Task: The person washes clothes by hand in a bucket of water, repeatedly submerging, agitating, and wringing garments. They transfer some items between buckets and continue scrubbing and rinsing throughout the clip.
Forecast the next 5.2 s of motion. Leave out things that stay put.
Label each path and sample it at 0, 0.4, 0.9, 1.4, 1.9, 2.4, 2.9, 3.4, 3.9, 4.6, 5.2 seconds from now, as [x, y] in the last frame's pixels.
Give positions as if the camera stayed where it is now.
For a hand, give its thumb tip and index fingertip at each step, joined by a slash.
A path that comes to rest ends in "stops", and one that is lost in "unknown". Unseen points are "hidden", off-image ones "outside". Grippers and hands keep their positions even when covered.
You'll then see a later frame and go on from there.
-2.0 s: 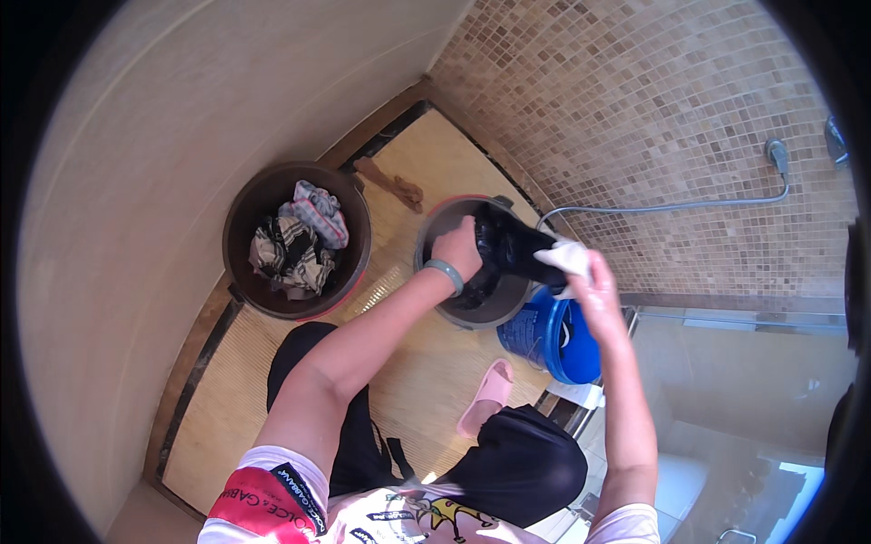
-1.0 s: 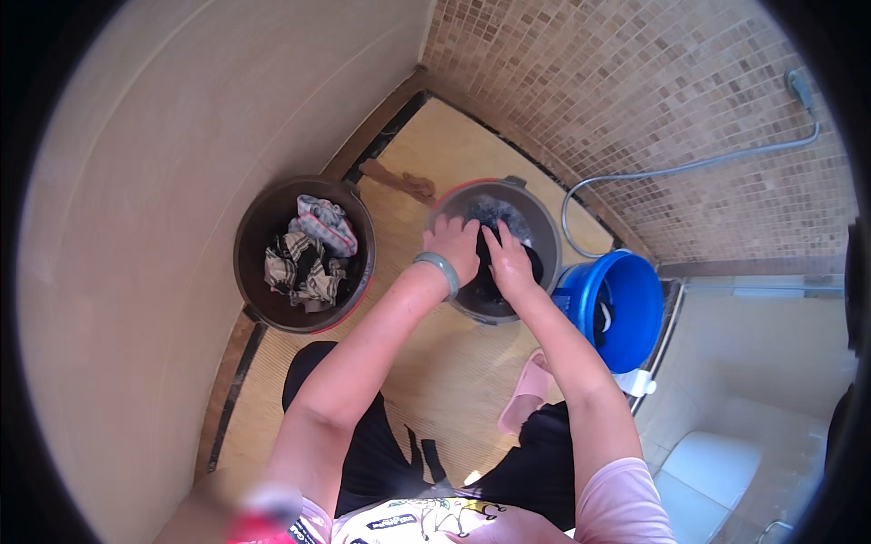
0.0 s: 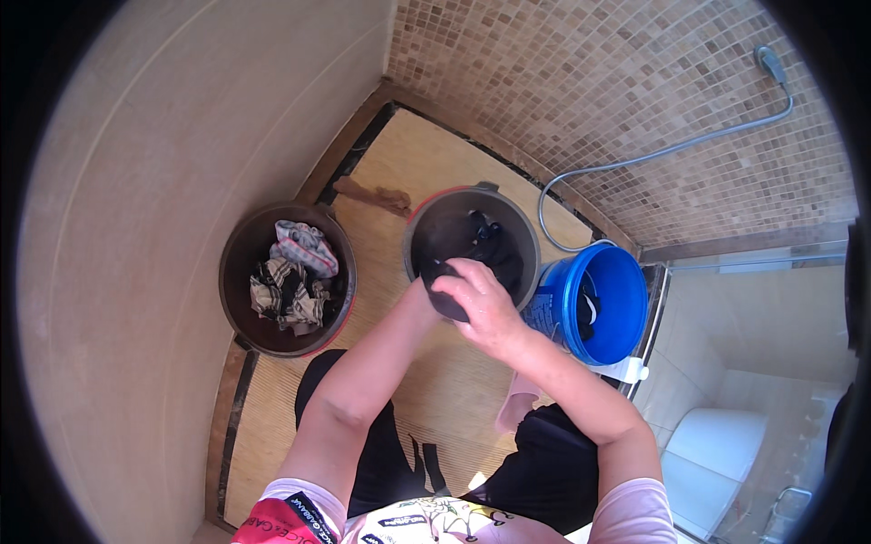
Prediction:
black garment with cream patch: [470, 265] [477, 251] [475, 250] [467, 255] [466, 252] [460, 265] [455, 258] [498, 260] [479, 274] [501, 215] [495, 227]
left hand: [471, 239]/[494, 239] [460, 227]/[453, 231] [479, 258]/[454, 251] [466, 237]/[491, 241] [448, 227]/[435, 247] [450, 235]/[444, 252] [452, 233]/[475, 240] [492, 256]/[475, 214] [470, 268]/[461, 247] [459, 240]/[456, 209] [499, 252]/[474, 183]
right hand: [461, 301]/[447, 278] [506, 265]/[503, 231] [468, 264]/[465, 258] [451, 287]/[453, 270] [488, 254]/[489, 229] [462, 256]/[460, 245] [455, 277]/[457, 259] [513, 268]/[517, 243] [468, 277]/[464, 255] [525, 206]/[529, 179] [491, 220]/[507, 185]

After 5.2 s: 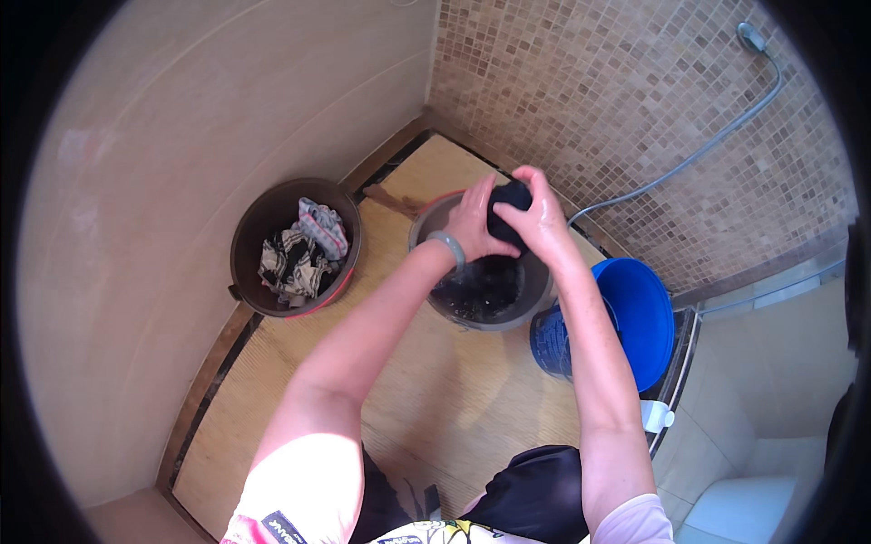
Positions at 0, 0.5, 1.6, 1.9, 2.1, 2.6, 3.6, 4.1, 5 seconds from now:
black garment with cream patch: [506, 220] [531, 181] [534, 203] [515, 189] [526, 219] [487, 264] [532, 197] [503, 205] [485, 219]
left hand: [511, 252]/[489, 179] [544, 204]/[525, 177] [538, 231]/[536, 217] [530, 229]/[520, 217] [510, 205]/[505, 200] [527, 197]/[522, 196] [528, 245]/[498, 162] [514, 204]/[499, 168] [478, 176]/[485, 186]
right hand: [500, 207]/[518, 176] [513, 179]/[542, 150] [549, 166]/[541, 152] [509, 196]/[527, 165] [534, 195]/[534, 180] [493, 237]/[484, 223] [538, 165]/[541, 156] [561, 173]/[539, 178] [516, 187]/[496, 194]

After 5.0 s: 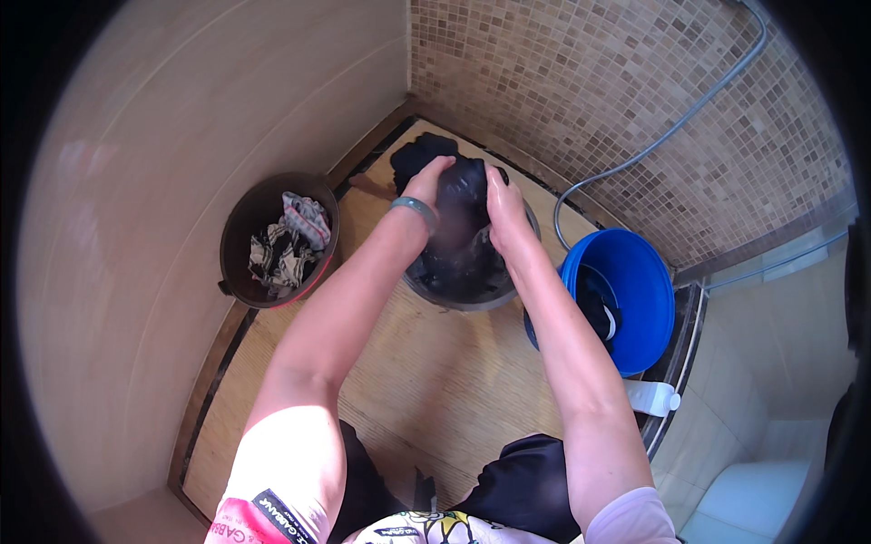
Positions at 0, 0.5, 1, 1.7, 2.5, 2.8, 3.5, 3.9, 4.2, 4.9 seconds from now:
black garment with cream patch: [460, 197] [450, 163] [485, 138] [484, 188] [479, 192] [501, 161] [467, 222] [464, 228] [346, 172] [288, 243]
left hand: [450, 154]/[459, 164] [457, 143]/[451, 134] [501, 145]/[487, 131] [471, 154]/[490, 162] [481, 146]/[485, 151] [398, 141]/[442, 166] [459, 171]/[451, 165] [466, 179]/[454, 167] [366, 86]/[344, 73] [437, 267]/[463, 241]
right hand: [488, 161]/[471, 171] [507, 173]/[473, 186] [523, 154]/[489, 152] [496, 150]/[496, 150] [488, 167]/[466, 177] [526, 137]/[481, 142] [453, 247]/[466, 222] [450, 251]/[467, 220] [321, 187]/[338, 153] [580, 213]/[578, 208]

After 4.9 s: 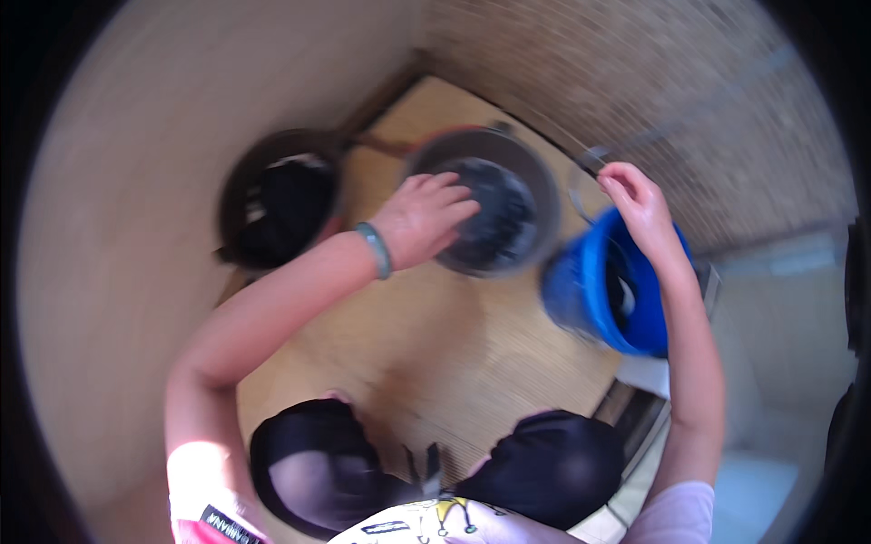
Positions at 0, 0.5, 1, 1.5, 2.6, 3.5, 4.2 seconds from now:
black garment with white stripe: [621, 288] [593, 292] [606, 291] [602, 291] [696, 233] [500, 220] [513, 212]
left hand: [450, 231]/[480, 205] [557, 284]/[594, 273] [559, 288]/[581, 278] [576, 297]/[586, 282] [621, 200]/[588, 169] [471, 189]/[462, 152] [484, 244]/[484, 220]
right hand: [606, 186]/[603, 179] [565, 307]/[580, 253] [614, 284]/[621, 258] [569, 310]/[577, 255] [727, 183]/[727, 159] [512, 201]/[516, 178] [552, 262]/[551, 258]

